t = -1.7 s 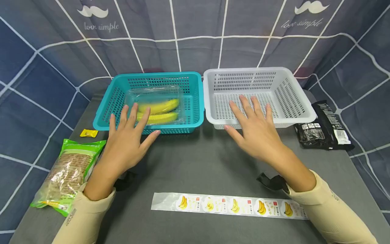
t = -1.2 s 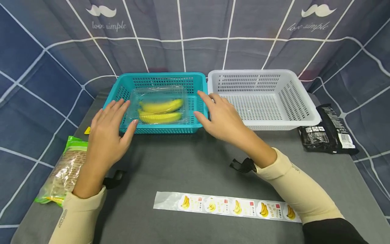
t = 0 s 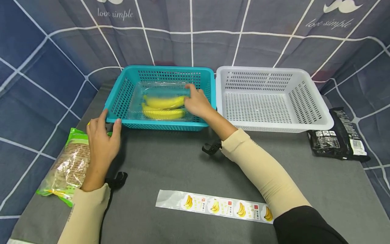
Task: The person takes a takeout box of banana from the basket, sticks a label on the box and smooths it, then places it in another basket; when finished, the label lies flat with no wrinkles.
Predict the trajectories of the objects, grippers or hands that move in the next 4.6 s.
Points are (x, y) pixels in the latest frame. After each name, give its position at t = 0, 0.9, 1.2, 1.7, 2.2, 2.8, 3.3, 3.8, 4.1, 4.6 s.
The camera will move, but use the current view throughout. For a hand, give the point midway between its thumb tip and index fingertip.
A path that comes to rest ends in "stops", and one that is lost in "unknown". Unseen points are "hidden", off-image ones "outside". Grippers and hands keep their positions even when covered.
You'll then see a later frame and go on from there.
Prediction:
clear plastic box of bananas: (162, 102) (160, 102) (160, 96) (161, 87) (163, 95) (191, 117) (208, 146) (221, 162) (225, 160) (227, 159)
right hand: (183, 90) (179, 88) (181, 84) (186, 73) (198, 79) (229, 104) (247, 136) (256, 157) (257, 154) (258, 153)

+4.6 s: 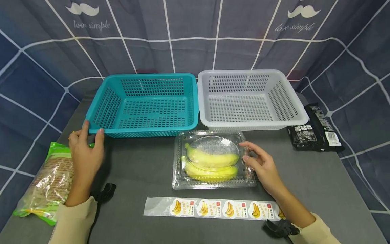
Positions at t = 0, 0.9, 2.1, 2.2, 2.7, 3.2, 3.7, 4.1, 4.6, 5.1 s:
banana label sticker: (182, 207) (182, 207) (182, 207) (182, 207) (184, 207) (184, 207) (185, 206) (183, 206) (178, 210) (171, 208)
left hand: (87, 125) (145, 160) (188, 212) (188, 211) (187, 210) (187, 209) (186, 209) (183, 207) (175, 209) (173, 218)

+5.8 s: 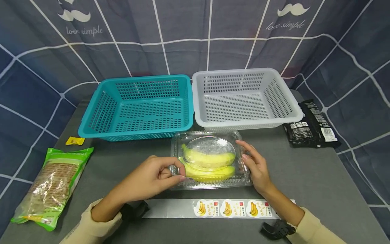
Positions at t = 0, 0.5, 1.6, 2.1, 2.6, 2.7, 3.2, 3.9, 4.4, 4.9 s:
banana label sticker: (177, 174) (197, 156) (206, 147) (206, 148) stops
left hand: (183, 181) (196, 157) (207, 145) (207, 146) (206, 147) (206, 147) (195, 150) (174, 156) (179, 157) (179, 157)

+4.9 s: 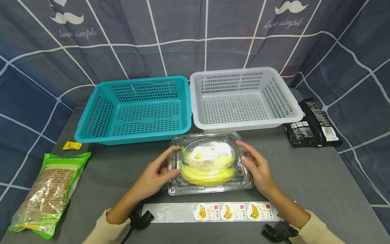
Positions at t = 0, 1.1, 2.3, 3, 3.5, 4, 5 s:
clear plastic box of bananas: (209, 163) (209, 163) (218, 168) (226, 168) (233, 149) (239, 112) (237, 99)
banana label sticker: (204, 153) (204, 153) (212, 156) (222, 153) (226, 137) (233, 101) (234, 87)
left hand: (178, 160) (178, 161) (184, 168) (189, 163) (191, 143) (201, 104) (210, 86)
right hand: (241, 151) (281, 124) (293, 116) stops

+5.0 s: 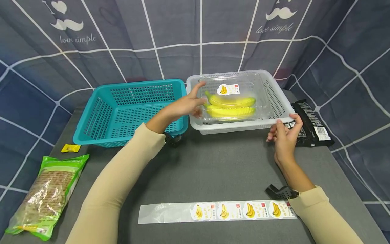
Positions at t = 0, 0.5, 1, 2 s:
banana label sticker: (228, 89) (234, 94) (234, 96) (234, 98)
left hand: (205, 88) (213, 92) (216, 95) (203, 99)

